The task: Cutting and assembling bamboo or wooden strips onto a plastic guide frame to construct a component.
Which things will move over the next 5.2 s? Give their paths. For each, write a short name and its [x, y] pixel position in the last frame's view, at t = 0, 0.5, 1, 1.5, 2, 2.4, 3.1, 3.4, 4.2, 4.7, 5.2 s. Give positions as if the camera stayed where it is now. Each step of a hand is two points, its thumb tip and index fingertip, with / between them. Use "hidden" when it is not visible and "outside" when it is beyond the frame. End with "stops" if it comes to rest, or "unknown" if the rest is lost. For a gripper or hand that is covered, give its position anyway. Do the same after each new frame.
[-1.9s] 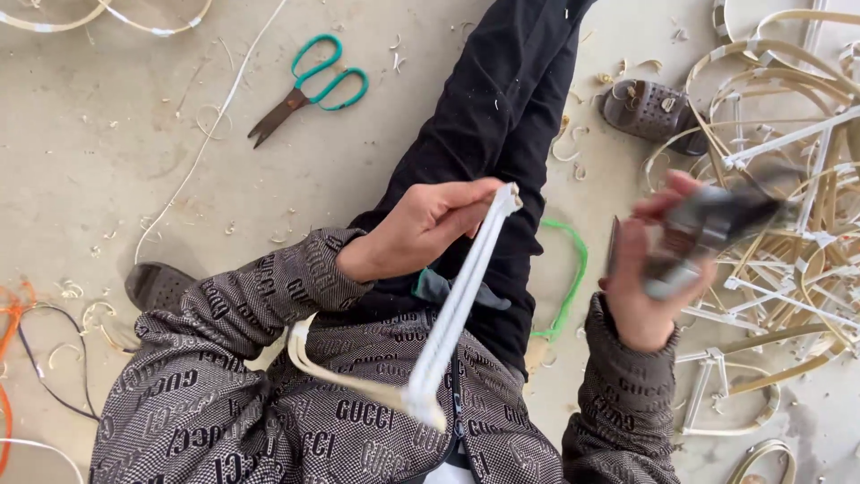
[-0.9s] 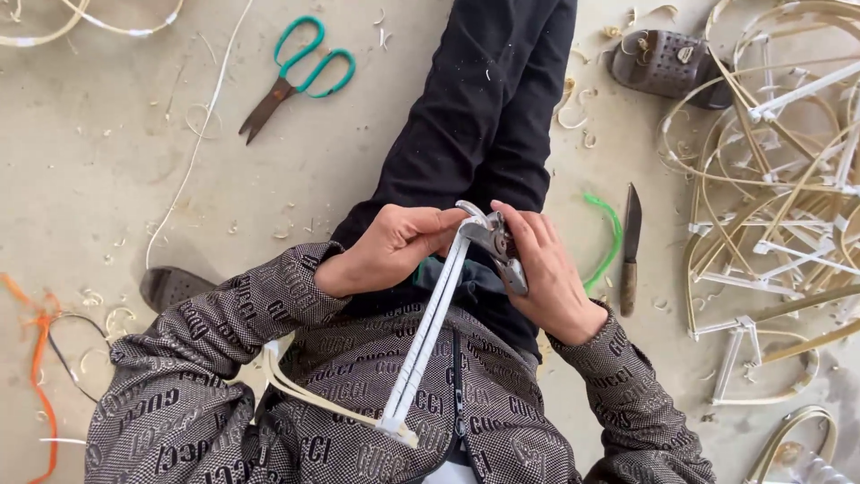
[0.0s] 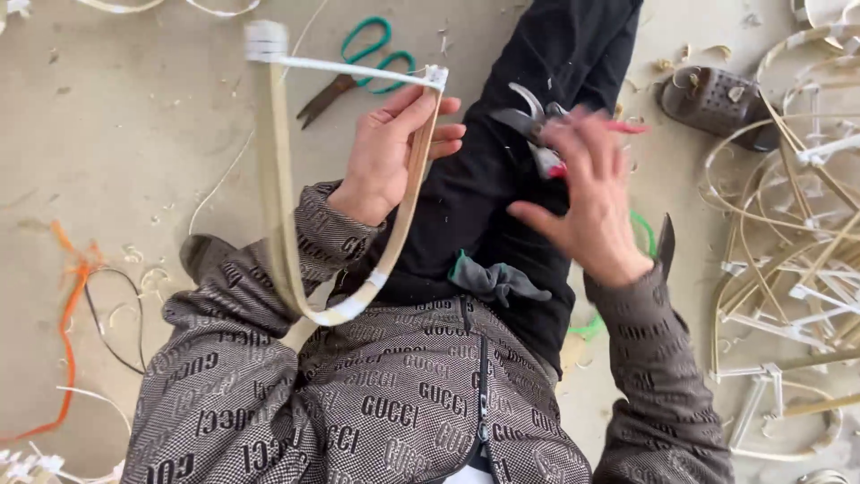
U-shaped bamboo frame with white crossbar: [347, 181] [495, 257] [534, 290] [540, 286] [541, 288] [551, 251] [552, 140] [621, 168] [612, 195] [634, 219] [574, 186]
red-handled pruning shears: [551, 132] [563, 147] stops
gray cloth with green trim: [497, 281] [550, 243] [494, 208] [506, 189] [492, 220] [460, 304] [597, 265] [604, 227] [621, 139] [632, 148] [520, 197]
left hand: [424, 98]/[442, 87] [482, 145]/[495, 115] [472, 138]/[517, 140] [493, 138]/[521, 122] [490, 144]/[515, 133] [470, 113]/[492, 94] [400, 117]/[404, 77] [569, 245]/[604, 172] [489, 253]/[507, 231] [489, 239]/[508, 222] [480, 213]/[497, 200]
right hand: [514, 209]/[555, 134] [547, 245]/[548, 224] [494, 209]/[495, 195] [502, 197]/[502, 189] [492, 221]/[489, 213] [467, 314]/[465, 302] [620, 249]/[628, 217] [520, 216]/[519, 201] [585, 146]/[587, 142] [599, 139]/[594, 140] [487, 204]/[496, 193]

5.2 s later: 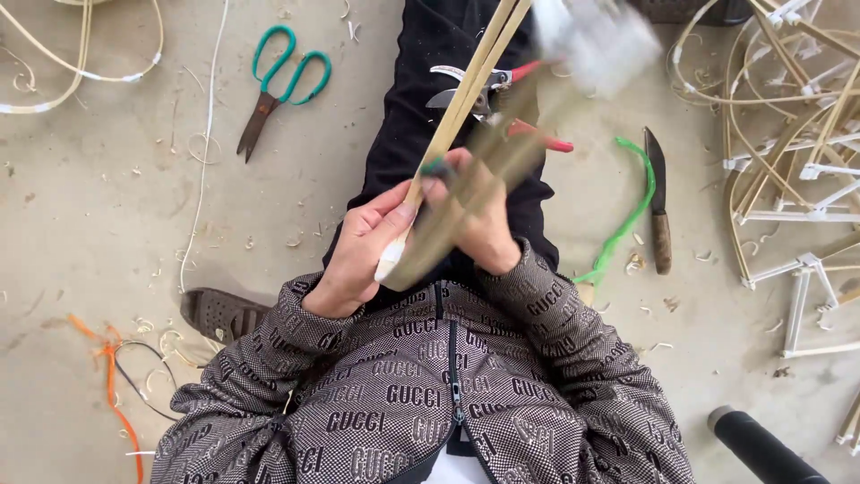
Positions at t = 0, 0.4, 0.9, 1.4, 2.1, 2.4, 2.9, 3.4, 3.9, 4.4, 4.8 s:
U-shaped bamboo frame with white crossbar: [500, 134] [503, 132] [497, 175] [406, 104] [408, 115] [493, 144] [467, 136] [478, 135] [455, 133] [512, 160] [522, 182]
gray cloth with green trim: [439, 172] [431, 190] [522, 92] [455, 205] [449, 201] stops
wooden-handled knife: [658, 202] [658, 202] [658, 202] [658, 202] [642, 180] [609, 194] [534, 225] [557, 222] [572, 232] [591, 245] [502, 301]
left hand: [410, 201]/[429, 179] [412, 209]/[430, 184] [394, 235]/[413, 215] [360, 193]/[386, 175] [347, 179]/[364, 166] [367, 191]/[380, 177] [382, 204]/[397, 194] [373, 205]/[389, 194] [376, 211]/[393, 204] [377, 215]/[398, 205] [386, 225]/[405, 222]
right hand: [424, 185]/[430, 168] [434, 189]/[446, 146] [514, 101]/[512, 76] [441, 214]/[443, 175] [651, 168]/[666, 165] [633, 172]/[642, 169] [486, 270]/[542, 193] [534, 309]/[566, 256] [543, 172]/[546, 160] [602, 205]/[617, 161] [466, 250]/[451, 231]

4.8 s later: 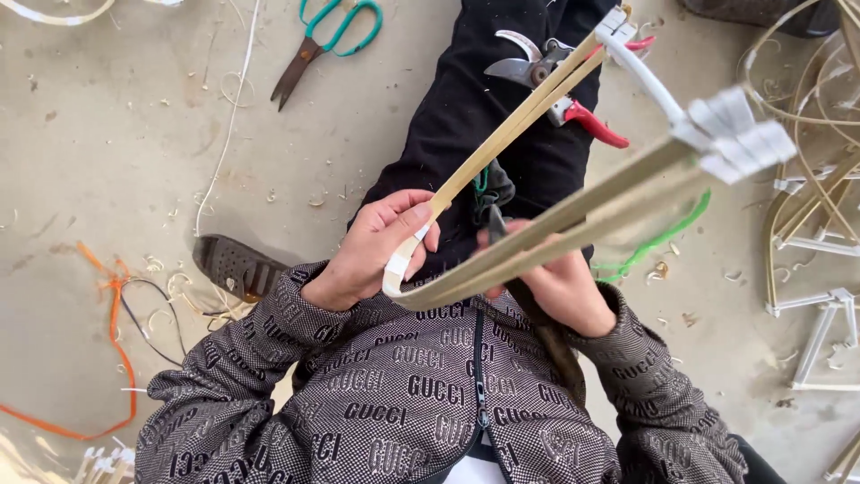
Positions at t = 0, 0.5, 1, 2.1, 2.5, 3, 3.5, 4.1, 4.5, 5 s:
U-shaped bamboo frame with white crossbar: [578, 181] [588, 227] [563, 249] [590, 242] [569, 255] [568, 232] [528, 226] [558, 260] [562, 273] [563, 255]
wooden-handled knife: [531, 302] [502, 316] [524, 305] [492, 304] [517, 303] [501, 296] [496, 292] [487, 304] [498, 302] [485, 304]
left hand: [422, 207]/[442, 205] [425, 219]/[441, 224] [414, 241]/[425, 247] [427, 221]/[439, 231] [418, 241]/[430, 248] [418, 241]/[430, 246] [428, 240]/[442, 245] [427, 236]/[445, 250] [427, 242]/[443, 256] [427, 230]/[449, 245]
right hand: [503, 246]/[488, 220] [457, 257]/[454, 214] [494, 236]/[492, 199] [453, 261]/[452, 224] [486, 242]/[470, 217] [464, 250]/[453, 230] [465, 254]/[459, 234] [453, 266]/[454, 240] [462, 262]/[455, 243] [450, 269]/[452, 234]

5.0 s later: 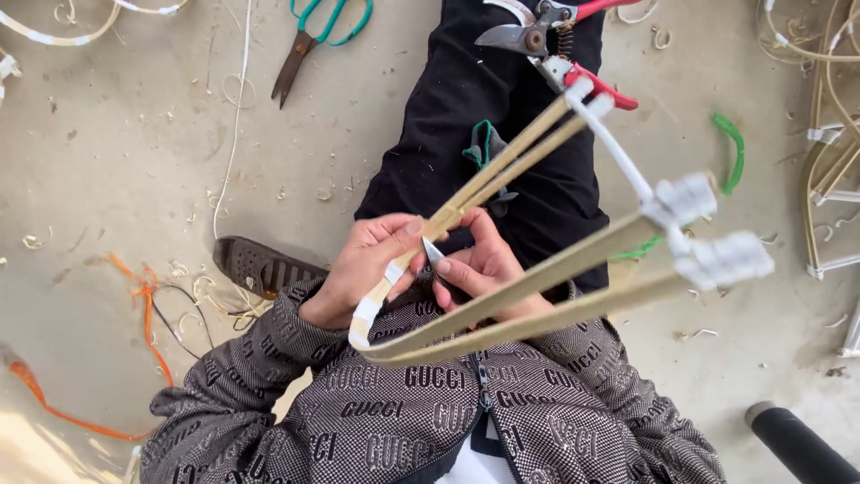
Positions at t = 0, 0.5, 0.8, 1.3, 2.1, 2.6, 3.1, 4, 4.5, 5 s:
U-shaped bamboo frame with white crossbar: [558, 242] [507, 291] [566, 273] [527, 314] [549, 328] [522, 340] [547, 329] [497, 353] [500, 353] [463, 370]
wooden-handled knife: [477, 298] [507, 291] [471, 306] [541, 274] [492, 315] [526, 290] [509, 304] [490, 320] [492, 320] [514, 315]
left hand: [414, 226]/[438, 239] [392, 263]/[412, 273] [416, 248]/[433, 261] [400, 290]/[417, 298] [425, 277]/[439, 291] [395, 304]/[411, 313] [440, 262]/[461, 260] [408, 305]/[432, 300] [412, 300]/[437, 292] [386, 326]/[414, 313]
right hand: [440, 265]/[442, 228] [476, 243]/[466, 235] [444, 266]/[442, 237] [510, 246]/[506, 247] [474, 280]/[467, 260] [515, 250]/[506, 231] [497, 265]/[493, 222] [474, 290]/[465, 260] [473, 286]/[467, 256] [497, 269]/[486, 249]

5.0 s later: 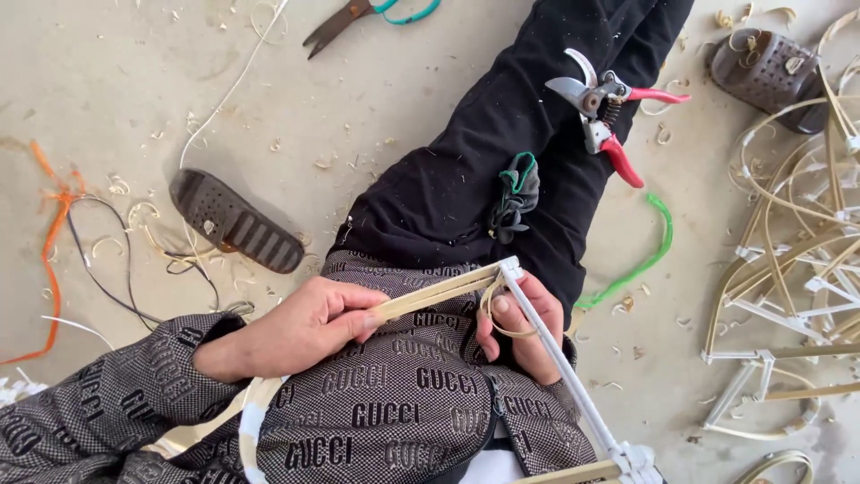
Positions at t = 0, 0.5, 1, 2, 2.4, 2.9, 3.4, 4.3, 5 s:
U-shaped bamboo frame with white crossbar: [443, 383] [479, 304] [467, 120] [616, 186] [520, 230] [543, 200] [491, 234] [493, 269] [510, 113]
wooden-handled knife: [503, 343] [548, 294] [634, 194] [533, 311] [533, 280] [549, 299] [573, 290] [569, 301] [560, 297]
left hand: [376, 318]/[404, 314] [419, 254]/[435, 265] [495, 222]/[517, 236] [593, 115]/[643, 110] [481, 187]/[501, 180] [480, 196]/[501, 197] [479, 190]/[505, 183] [481, 208]/[510, 199] [449, 87]/[461, 91]
right hand: [501, 296]/[492, 274] [519, 270]/[558, 226] [604, 176]/[635, 126] [502, 233]/[485, 197] [513, 190]/[511, 156] [514, 220]/[535, 195] [569, 202]/[604, 147] [556, 204]/[560, 173] [524, 219]/[533, 164]

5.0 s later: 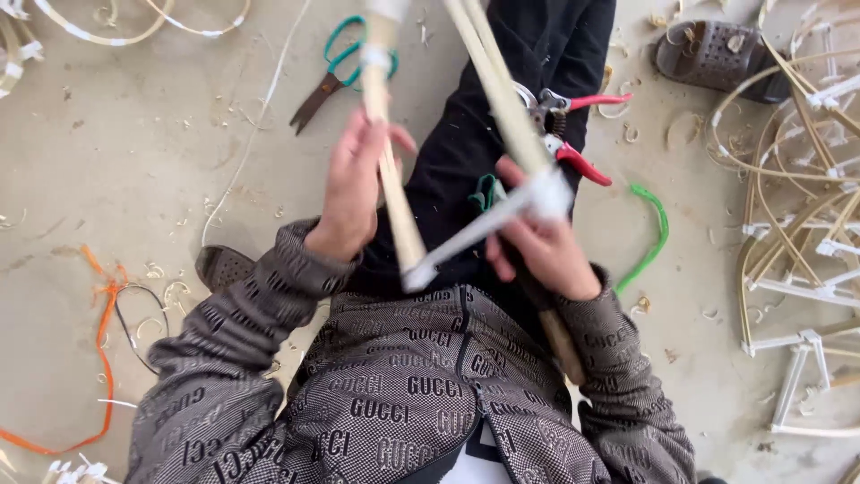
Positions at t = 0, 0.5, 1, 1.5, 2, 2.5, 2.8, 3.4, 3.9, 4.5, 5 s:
U-shaped bamboo frame with white crossbar: [450, 141] [541, 136] [568, 162] [588, 268] [566, 265] [620, 314] [588, 330] [566, 326] [576, 308] [503, 357] [535, 350]
wooden-handled knife: [537, 289] [522, 271] [527, 293] [480, 301] [551, 291] [492, 322] [492, 325] [492, 321] [487, 320] [533, 309] [499, 313]
left hand: [394, 133]/[407, 134] [452, 186]/[459, 170] [435, 219]/[458, 213] [442, 239]/[467, 233] [418, 263]/[438, 266] [460, 252]/[486, 245] [440, 279]/[466, 271] [421, 289]/[450, 279] [449, 278]/[477, 277] [376, 325]/[404, 312] [447, 271]/[468, 269]
right hand: [486, 226]/[486, 179] [498, 170]/[478, 156] [499, 218]/[507, 169] [463, 268]/[458, 226] [542, 229]/[539, 199] [476, 281]/[482, 228] [480, 290]/[480, 261] [481, 287]/[480, 261] [475, 286]/[476, 258] [533, 256]/[527, 241] [485, 283]/[489, 235]

